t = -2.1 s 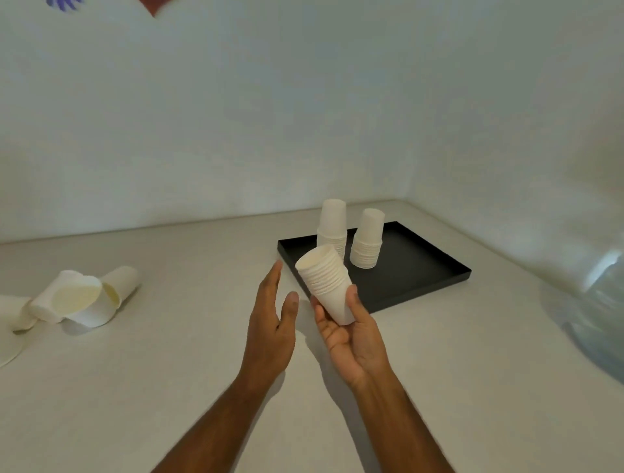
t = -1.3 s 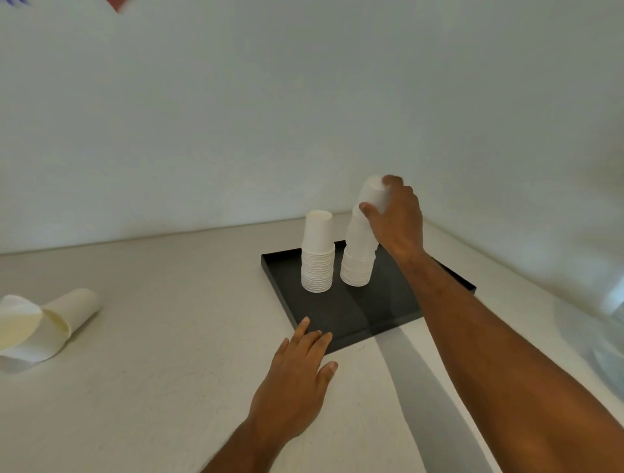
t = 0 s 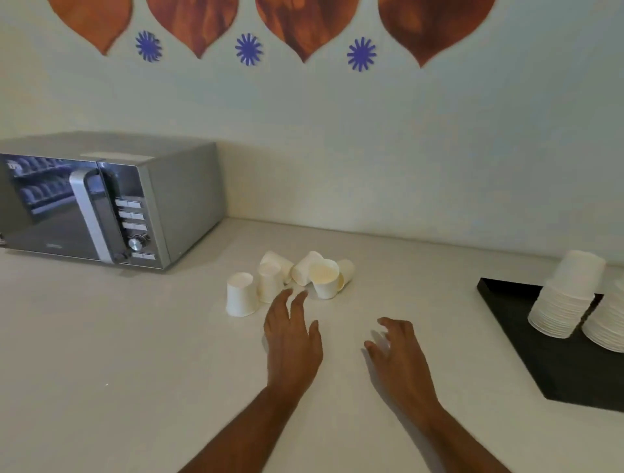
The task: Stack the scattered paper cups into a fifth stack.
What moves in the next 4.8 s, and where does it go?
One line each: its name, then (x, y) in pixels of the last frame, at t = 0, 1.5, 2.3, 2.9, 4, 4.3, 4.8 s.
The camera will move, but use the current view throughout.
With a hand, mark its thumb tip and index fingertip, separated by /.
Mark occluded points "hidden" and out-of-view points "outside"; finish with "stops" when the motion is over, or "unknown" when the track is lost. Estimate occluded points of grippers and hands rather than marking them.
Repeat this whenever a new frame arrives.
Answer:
white paper cup: (241, 295) (233, 264) (270, 295) (256, 290) (265, 296) (266, 296) (259, 298)
white paper cup: (270, 283) (269, 301) (261, 299) (255, 297) (276, 295) (277, 294) (271, 301)
white paper cup: (325, 278) (325, 278) (320, 274) (299, 294) (269, 307) (270, 306) (263, 307)
white paper cup: (344, 273) (344, 273) (344, 273) (344, 273) (330, 275) (325, 264) (258, 271)
left hand: (315, 326)/(303, 294) (250, 273)/(220, 248) (283, 316)/(267, 284) (273, 302)/(255, 278) (285, 313)/(266, 269) (285, 311)/(265, 270) (281, 306)/(258, 271)
right hand: (365, 346)/(375, 323) (238, 298)/(263, 284) (306, 286)/(332, 267) (293, 307)/(301, 276) (341, 295)/(329, 273) (326, 281)/(331, 272) (266, 272)/(273, 268)

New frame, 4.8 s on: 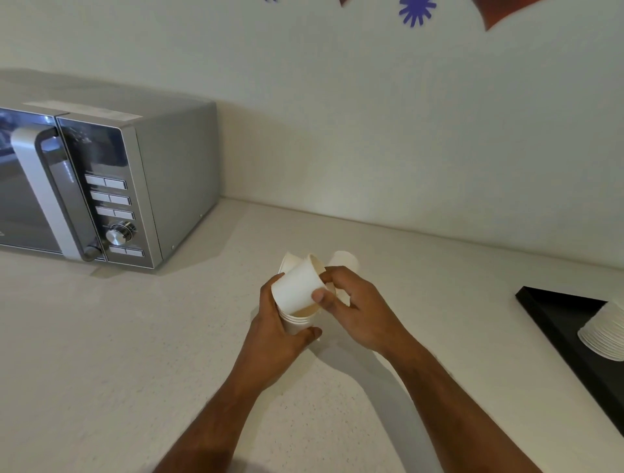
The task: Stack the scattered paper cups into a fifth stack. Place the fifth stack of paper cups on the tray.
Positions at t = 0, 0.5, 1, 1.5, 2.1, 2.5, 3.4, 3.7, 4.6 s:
white paper cup: (290, 263) (288, 266) (287, 267) (294, 251) (279, 277) (288, 289) hidden hidden hidden
white paper cup: (343, 264) (343, 264) (343, 264) (343, 264) (343, 264) (343, 264) (298, 287) (323, 320) outside
white paper cup: (297, 327) (279, 316) (281, 317) (282, 316) (283, 316) (286, 318) (293, 324) hidden hidden
white paper cup: (298, 286) (273, 283) (275, 289) (276, 289) (278, 299) hidden hidden hidden hidden
left hand: (324, 329)/(289, 280) (312, 315)/(269, 257) (298, 319)/(278, 284) (310, 321)/(277, 274) (309, 322)/(269, 267) (311, 327)/(280, 269) (320, 329)/(287, 275) (342, 339)/(319, 285) outside
right hand: (314, 290)/(315, 281) (289, 257)/(285, 261) (292, 285)/(284, 249) (300, 262)/(322, 228) (306, 278)/(317, 249) (344, 276)/(346, 264) (311, 296)/(299, 284) (324, 320)/(309, 309) outside/(601, 372)

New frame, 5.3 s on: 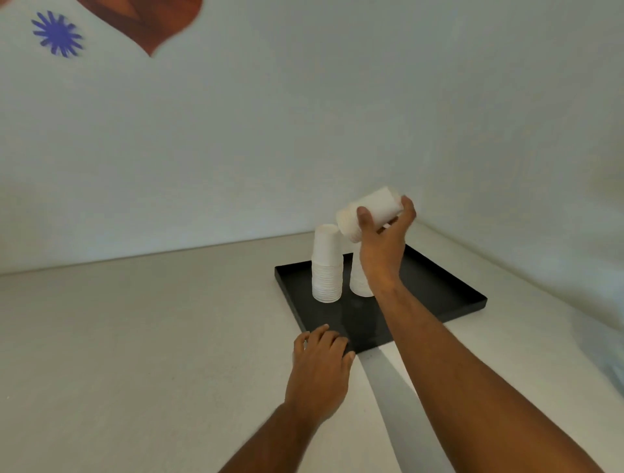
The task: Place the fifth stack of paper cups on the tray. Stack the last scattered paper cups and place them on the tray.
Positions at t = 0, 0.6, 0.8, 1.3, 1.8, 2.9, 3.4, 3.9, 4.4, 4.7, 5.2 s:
white paper cup: (369, 214) (325, 231) (325, 231) hidden hidden hidden hidden hidden hidden hidden hidden
short stack of white paper cups: hidden hidden hidden outside outside outside outside outside (443, 272) (402, 205) (372, 223)
left hand: (351, 348)/(349, 338) (346, 352)/(345, 346) (342, 350)/(342, 345) (369, 366)/(365, 344) (613, 460)/(598, 416) outside outside outside (404, 298)/(412, 282) (356, 312)/(357, 298) (360, 323)/(360, 325)
right hand: (363, 210)/(402, 198) (318, 244)/(345, 205) (333, 262)/(356, 234) (407, 351)/(425, 327) outside outside outside outside (426, 268)/(459, 261) (379, 206)/(411, 197) (356, 228)/(377, 217)

